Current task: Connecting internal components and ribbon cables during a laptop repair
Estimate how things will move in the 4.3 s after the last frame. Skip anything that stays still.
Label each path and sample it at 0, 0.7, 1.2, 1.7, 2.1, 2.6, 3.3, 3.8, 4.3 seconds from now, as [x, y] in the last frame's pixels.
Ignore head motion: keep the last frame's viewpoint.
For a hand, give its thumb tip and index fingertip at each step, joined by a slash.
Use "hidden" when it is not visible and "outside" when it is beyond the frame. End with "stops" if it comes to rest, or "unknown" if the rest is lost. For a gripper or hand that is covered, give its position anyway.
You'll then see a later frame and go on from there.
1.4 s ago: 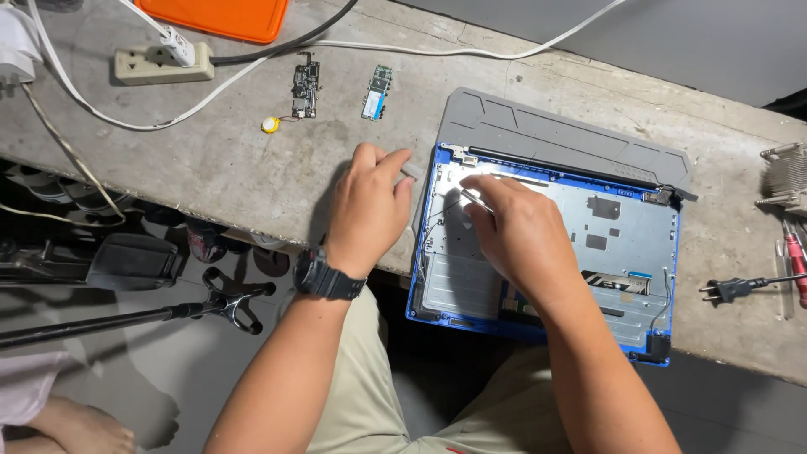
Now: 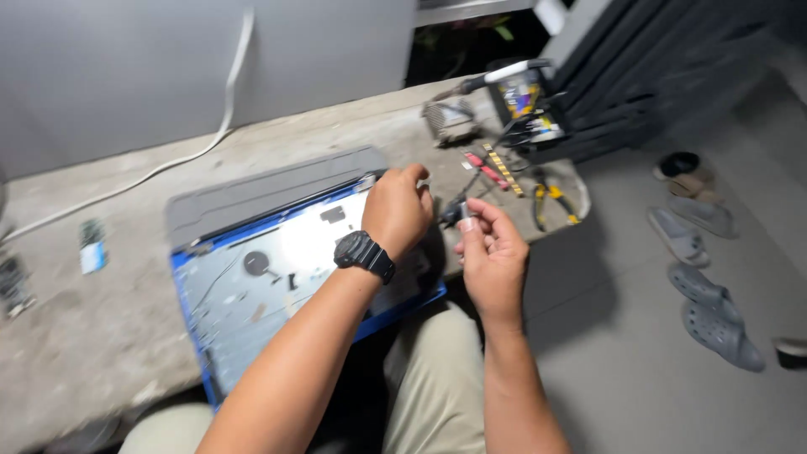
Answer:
silver craft knife: [465, 214] [451, 224] hidden hidden hidden hidden [285, 172] [255, 275] [209, 267]
left hand: [426, 191]/[425, 179] [416, 190]/[421, 177] [122, 268]/[127, 252] [161, 288]/[174, 279] [162, 286]/[174, 280] [163, 291]/[172, 287] [175, 292]/[183, 282] [171, 294]/[180, 285] [170, 296]/[179, 287]
right hand: [472, 221]/[472, 204] [455, 231]/[456, 210] [244, 262]/[225, 261] [189, 265]/[190, 266] [174, 272]/[187, 273] [180, 270]/[195, 265] [189, 267]/[202, 276] [199, 268]/[201, 278] [228, 269]/[214, 276]

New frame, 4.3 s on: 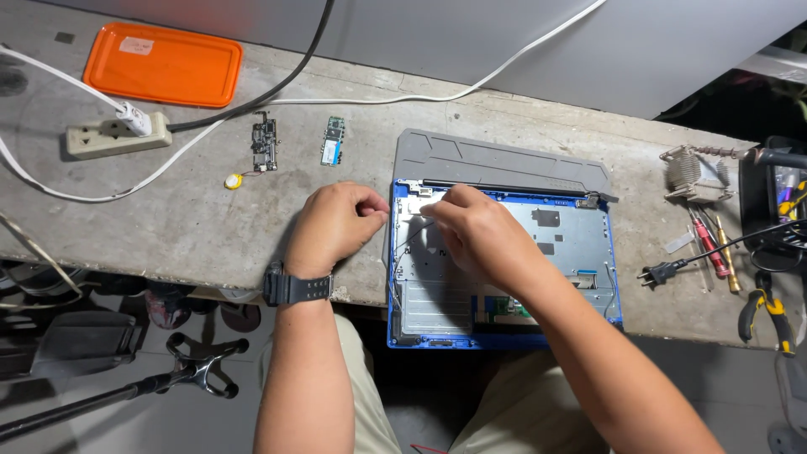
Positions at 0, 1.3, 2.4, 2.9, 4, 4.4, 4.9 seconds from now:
silver craft knife: [431, 213] hidden hidden [397, 271] [377, 281] [359, 270] hidden
left hand: [380, 221]/[385, 215] [376, 217]/[381, 218] [377, 220]/[381, 223] [389, 230]/[391, 232] [389, 238]/[392, 242] [378, 246]/[377, 233] [382, 240]/[382, 229]
right hand: [446, 224]/[432, 224] [439, 223]/[434, 221] [387, 250]/[401, 269] [384, 246]/[401, 270] [387, 257]/[387, 259] [422, 272]/[418, 265] [453, 269]/[450, 266]

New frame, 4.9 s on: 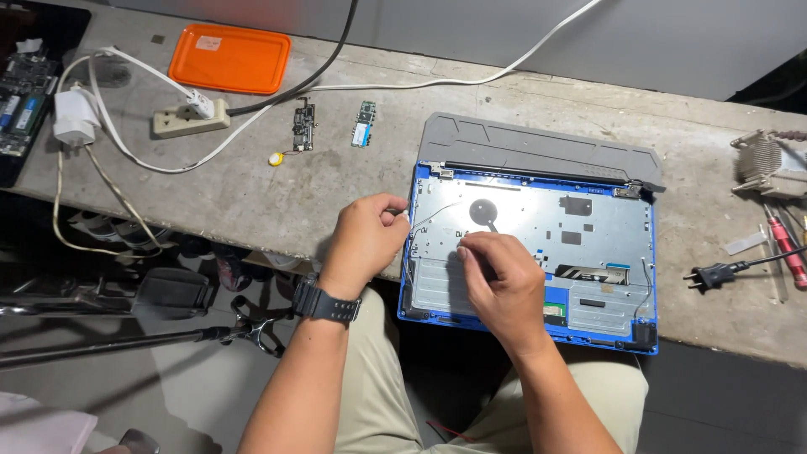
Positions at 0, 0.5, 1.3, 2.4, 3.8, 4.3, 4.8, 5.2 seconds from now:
left hand: [401, 217]/[405, 208] [406, 217]/[409, 204] [405, 214]/[410, 204] [402, 213]/[419, 200] [401, 217]/[413, 201] [404, 218]/[412, 204] [401, 214]/[408, 204] [405, 215]/[405, 208]

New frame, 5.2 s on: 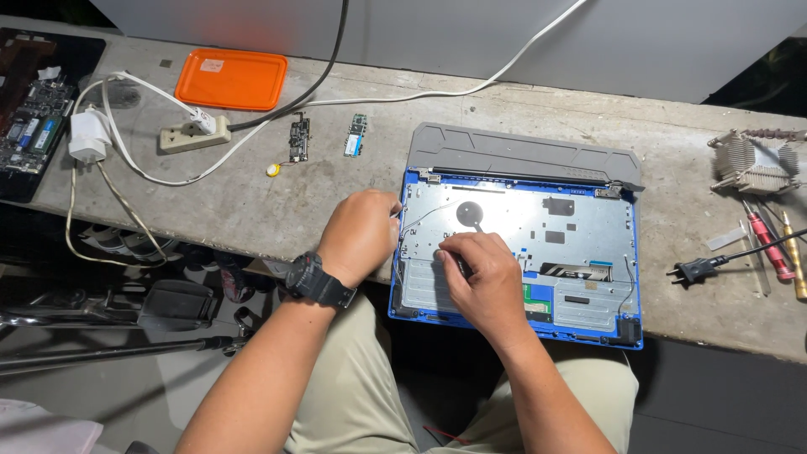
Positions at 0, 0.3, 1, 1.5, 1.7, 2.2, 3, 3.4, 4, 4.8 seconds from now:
left hand: [396, 220]/[397, 213] [385, 209]/[389, 203] [396, 215]/[394, 217] [398, 212]/[392, 225] [398, 215]/[398, 219] [371, 198]/[375, 191] [397, 219]/[400, 215] [400, 213]/[400, 214] [397, 214]/[395, 214] [391, 210]/[394, 213]

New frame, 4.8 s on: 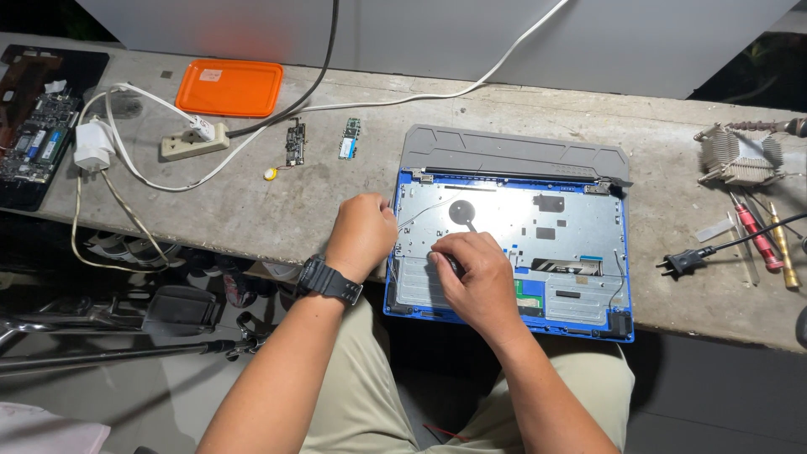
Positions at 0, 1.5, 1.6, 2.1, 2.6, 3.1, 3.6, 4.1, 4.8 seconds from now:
silver craft knife: hidden [359, 211] [351, 219] [364, 283] [452, 278] [455, 274] [451, 278] [650, 280] [666, 324]
left hand: [385, 210]/[389, 213] [377, 208]/[378, 218] [372, 209]/[380, 224] [371, 279]/[404, 279] [401, 247]/[385, 234] [389, 239]/[392, 237] [387, 239]/[391, 236] [383, 236]/[384, 227] [473, 314]/[525, 293]
right hand: [436, 253]/[432, 251] [444, 245]/[437, 244] [441, 252]/[435, 250] [382, 337]/[375, 321] [461, 296]/[456, 284] [454, 277]/[449, 268] [453, 280]/[446, 268] [659, 301]/[654, 279] [641, 316]/[639, 318]

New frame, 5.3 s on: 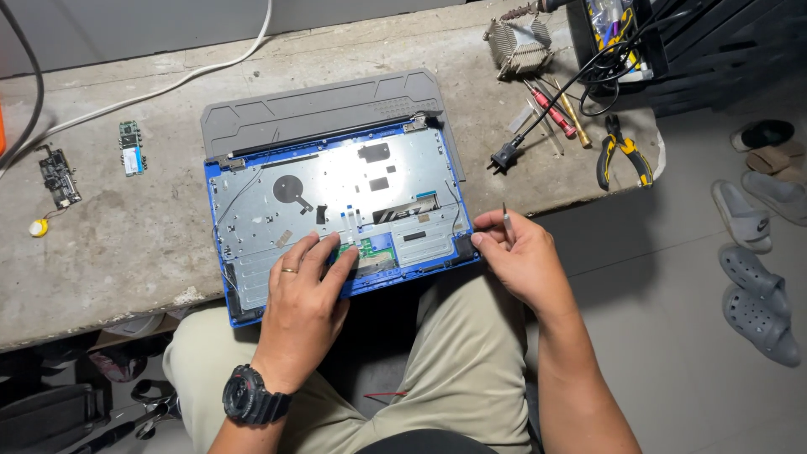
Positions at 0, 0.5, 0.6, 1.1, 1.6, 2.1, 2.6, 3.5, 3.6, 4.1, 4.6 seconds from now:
silver craft knife: [508, 227] [486, 226] [482, 228] [476, 227] [477, 235] [478, 236] [474, 235] [473, 233] [473, 233] [473, 232] [482, 238]
right hand: [477, 237]/[475, 227] [494, 237]/[481, 218] [493, 240]/[476, 220] [486, 240]/[466, 219] [488, 247]/[470, 225] [490, 250]/[472, 225] [485, 244]/[467, 222] [487, 253]/[473, 221] [488, 252]/[473, 221] [480, 240]/[465, 218] [489, 252]/[475, 222]

